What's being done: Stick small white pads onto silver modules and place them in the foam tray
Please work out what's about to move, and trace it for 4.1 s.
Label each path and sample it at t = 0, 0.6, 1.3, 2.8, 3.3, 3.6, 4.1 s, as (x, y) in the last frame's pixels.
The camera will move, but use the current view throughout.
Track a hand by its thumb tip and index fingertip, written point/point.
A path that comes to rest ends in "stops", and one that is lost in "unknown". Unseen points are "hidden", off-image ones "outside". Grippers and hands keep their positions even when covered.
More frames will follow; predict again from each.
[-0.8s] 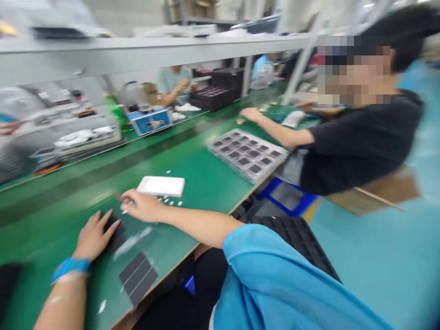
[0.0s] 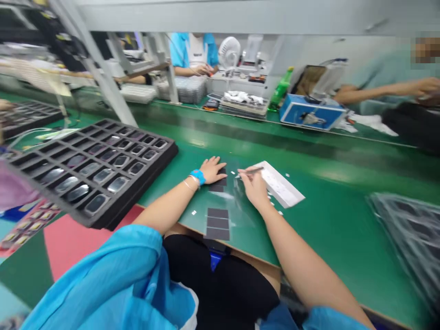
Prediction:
white-tipped tweezers: (249, 171) (254, 174) (249, 176) (240, 171) (244, 167) (242, 168) hidden
left hand: (226, 175)/(225, 163) (226, 176)/(224, 164) (230, 169)/(233, 161) (237, 180)/(241, 181) (232, 184)/(234, 171) unknown
right hand: (241, 173)/(244, 171) (240, 174)/(241, 171) (233, 181)/(238, 174) (238, 174)/(238, 165) (244, 171)/(245, 166) (248, 174)/(246, 167) (268, 190)/(282, 177)

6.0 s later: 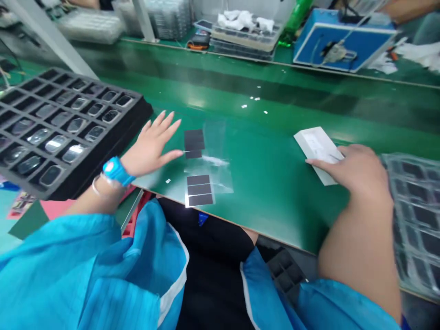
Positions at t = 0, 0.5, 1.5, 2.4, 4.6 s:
white rectangular box: (320, 154) (331, 151) stops
white-tipped tweezers: hidden (204, 217) (229, 130) stops
clear sheet with three black pads: (199, 190) (201, 191) (251, 183) stops
clear plastic backing film: (215, 138) (215, 138) (215, 138) (290, 141) hidden
left hand: (187, 154)/(187, 122) (169, 168)/(175, 149) (217, 129)/(217, 111) (219, 138)/(216, 120) (230, 211)/(262, 200)
right hand: (306, 156)/(318, 152) (194, 217)/(188, 192) (239, 191)/(244, 174) (279, 164)/(302, 141) unknown

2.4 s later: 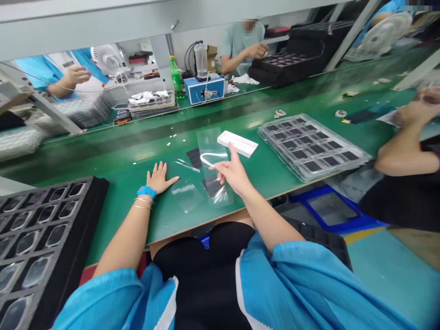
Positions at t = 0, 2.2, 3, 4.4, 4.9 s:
left hand: (175, 172)/(166, 162) (214, 215)/(224, 191) (231, 225)/(221, 192) (226, 218)/(212, 203) (219, 216)/(207, 199)

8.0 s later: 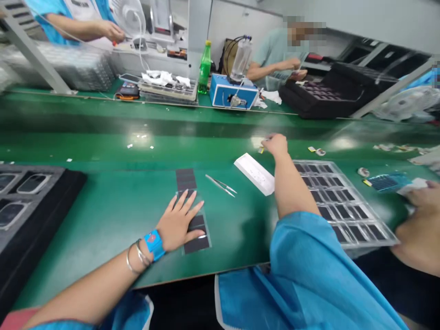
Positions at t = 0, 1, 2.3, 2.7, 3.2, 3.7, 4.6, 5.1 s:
white rectangular box: (255, 173) (255, 173) (248, 173) (243, 186) stops
silver module with yellow battery: (266, 144) (187, 202) (188, 205) (188, 208) (187, 209) (188, 208) (182, 200) (191, 213)
left hand: (202, 231)/(204, 203) (191, 211)/(190, 189) (189, 209)/(188, 191) (188, 211)/(190, 193) (188, 214)/(191, 194) (188, 211)/(192, 193) (182, 198)/(186, 185) (192, 210)/(197, 198)
right hand: (264, 141)/(265, 141) (194, 206)/(192, 207) (246, 178)/(245, 172) (236, 177)/(232, 175) (196, 206)/(193, 209) (195, 205)/(194, 206) (196, 201)/(197, 191) (194, 205)/(192, 195)

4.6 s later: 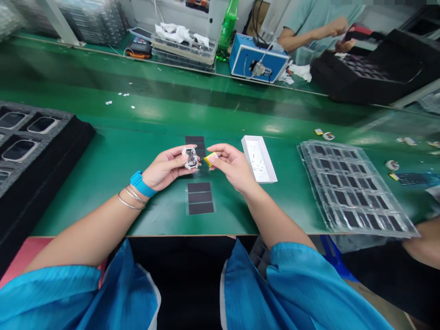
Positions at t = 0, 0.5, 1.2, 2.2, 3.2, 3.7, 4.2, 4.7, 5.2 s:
silver module with yellow battery: (191, 158) (200, 172) (192, 152) (190, 150) (191, 159) (191, 159) (190, 157) (195, 160) (190, 155)
left hand: (191, 157)/(195, 146) (200, 170)/(206, 161) (198, 151)/(199, 148) (193, 145)/(194, 139) (198, 157)/(201, 153) (198, 156)/(201, 150) (197, 156)/(200, 150) (198, 163)/(203, 152) (193, 152)/(197, 147)
right hand: (206, 159)/(207, 153) (203, 164)/(202, 155) (200, 144)/(200, 138) (201, 158)/(201, 159) (193, 161)/(199, 158) (193, 160)/(201, 157) (194, 161)/(195, 160) (199, 151)/(200, 151) (194, 158)/(190, 160)

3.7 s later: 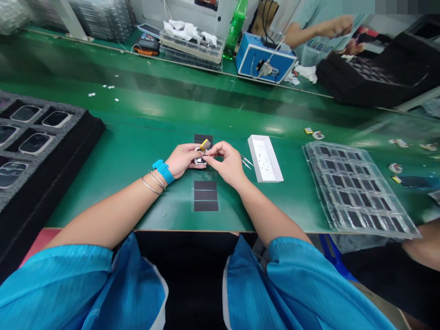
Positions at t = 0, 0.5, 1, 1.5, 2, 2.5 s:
left hand: (208, 154)/(210, 148) (206, 154)/(209, 148) (208, 160)/(213, 150) (202, 150)/(206, 145) (208, 153)/(208, 146) (202, 144)/(202, 138)
right hand: (203, 157)/(210, 155) (203, 158)/(204, 158) (210, 149)/(210, 149) (203, 156)/(199, 158) (201, 158)/(203, 140) (199, 155)/(206, 138)

